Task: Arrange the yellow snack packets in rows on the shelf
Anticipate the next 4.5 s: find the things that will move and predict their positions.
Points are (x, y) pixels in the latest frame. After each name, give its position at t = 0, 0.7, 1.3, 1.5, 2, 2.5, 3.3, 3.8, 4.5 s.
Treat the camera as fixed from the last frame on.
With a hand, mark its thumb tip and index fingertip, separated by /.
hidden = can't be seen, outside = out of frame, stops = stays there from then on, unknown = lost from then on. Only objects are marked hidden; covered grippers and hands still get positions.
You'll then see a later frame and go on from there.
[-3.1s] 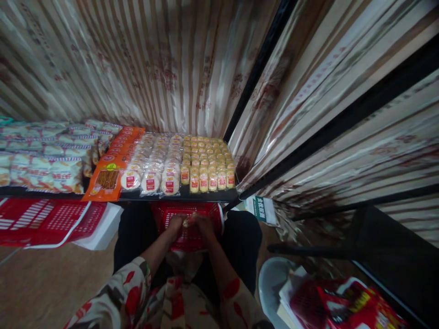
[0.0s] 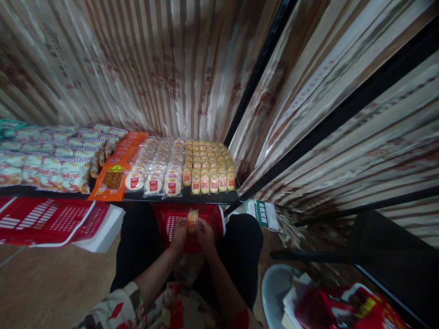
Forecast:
yellow snack packet with red label: (193, 218) (192, 215) (188, 198) (187, 194) (186, 188) (186, 186) (187, 184) (187, 182) (187, 180)
left hand: (190, 222)/(189, 222) (185, 221)/(187, 220) (182, 207)/(184, 200) (181, 203)/(182, 194) (181, 196)/(182, 187) (181, 196)/(186, 190) (187, 194)/(190, 190) stops
right hand: (195, 223)/(193, 220) (197, 220)/(195, 218) (192, 208)/(191, 199) (190, 204)/(190, 194) (190, 198)/(190, 188) (190, 197)/(188, 188) (198, 198)/(193, 189) stops

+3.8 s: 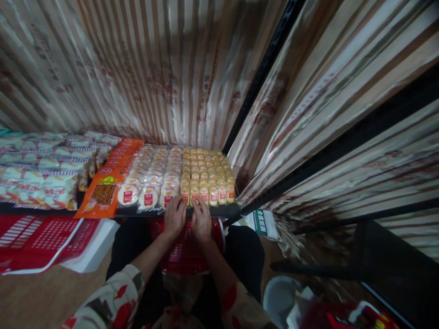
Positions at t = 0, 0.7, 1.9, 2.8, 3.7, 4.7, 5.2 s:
left hand: (185, 207)/(188, 203) (186, 209)/(189, 202) (196, 196)/(193, 183) (201, 185)/(200, 176) (201, 180)/(200, 171) (212, 186)/(211, 176) (212, 186)/(210, 177)
right hand: (196, 212)/(191, 199) (198, 213)/(192, 201) (207, 193)/(212, 182) (204, 180)/(203, 174) (202, 175)/(202, 170) (215, 178)/(216, 172) (215, 178)/(215, 172)

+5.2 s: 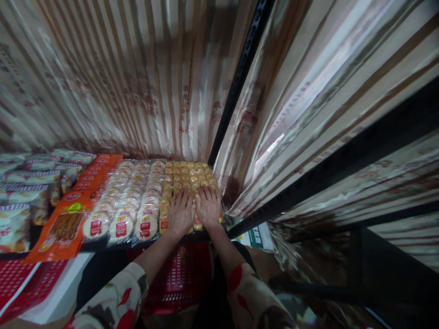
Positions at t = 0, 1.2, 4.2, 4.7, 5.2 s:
left hand: (194, 206)/(193, 195) (185, 190)/(182, 181) (182, 251)/(183, 253) (176, 252)/(178, 257) (177, 266)/(177, 269)
right hand: (198, 196)/(198, 188) (195, 188)/(196, 179) unknown

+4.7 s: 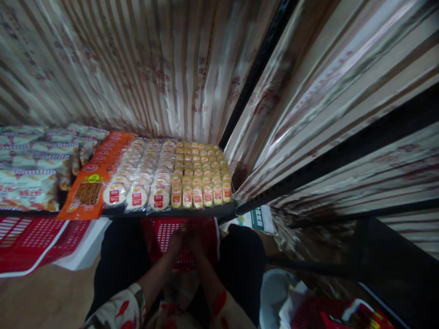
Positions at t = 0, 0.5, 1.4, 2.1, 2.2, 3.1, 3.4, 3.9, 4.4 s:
yellow snack packet with red label: (183, 228) (185, 232) (187, 231) (191, 234) (193, 235) (209, 228) (210, 225) (216, 216) (223, 202)
left hand: (185, 224)/(187, 229) (187, 236)/(186, 237) (184, 235)/(187, 238) (191, 237)/(193, 239) (192, 236)/(194, 238) (205, 232)/(205, 226) (205, 232)/(205, 222) (209, 223)/(211, 214) (218, 210)/(220, 201)
right hand: (185, 229)/(183, 230) (187, 238)/(186, 236) (188, 243)/(184, 238) (193, 245)/(191, 239) (193, 245)/(193, 240) (208, 234)/(212, 224) (207, 232)/(212, 222) (214, 223)/(219, 212) (221, 216)/(227, 201)

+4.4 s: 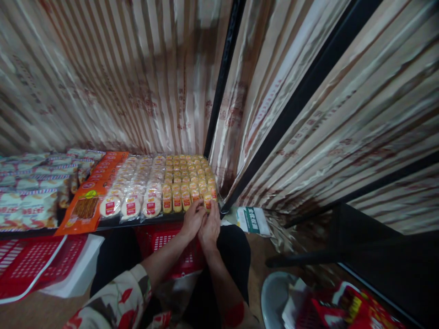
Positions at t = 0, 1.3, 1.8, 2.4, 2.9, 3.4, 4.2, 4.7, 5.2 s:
yellow snack packet with red label: (208, 202) (214, 194) (214, 194) (213, 194) (213, 193) (214, 194) (213, 192) hidden hidden
right hand: (207, 215)/(212, 201) (208, 208)/(214, 195) (207, 207)/(216, 196) (206, 208)/(215, 196) (205, 211)/(214, 198) (203, 211)/(210, 199) (207, 207)/(214, 194) (212, 197)/(215, 184) (211, 194)/(215, 184)

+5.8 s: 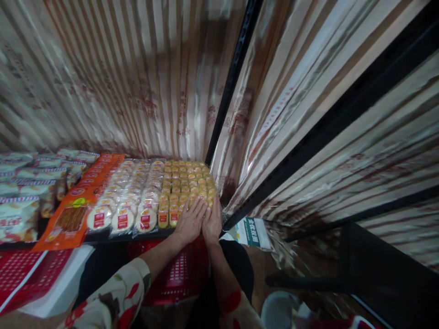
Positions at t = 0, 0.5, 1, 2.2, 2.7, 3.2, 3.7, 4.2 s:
left hand: (203, 218)/(208, 206) (182, 218)/(182, 202) (177, 219)/(175, 202) (175, 204)/(175, 190) (178, 197)/(178, 187) (179, 191)/(179, 183) (180, 183)/(179, 176) (182, 176)/(182, 170)
right hand: (210, 209)/(214, 199) (208, 210)/(217, 199) (201, 213)/(212, 202) (181, 197)/(184, 185) (182, 188)/(183, 180) (182, 184)/(183, 177) (182, 178)/(183, 172) (185, 172)/(187, 166)

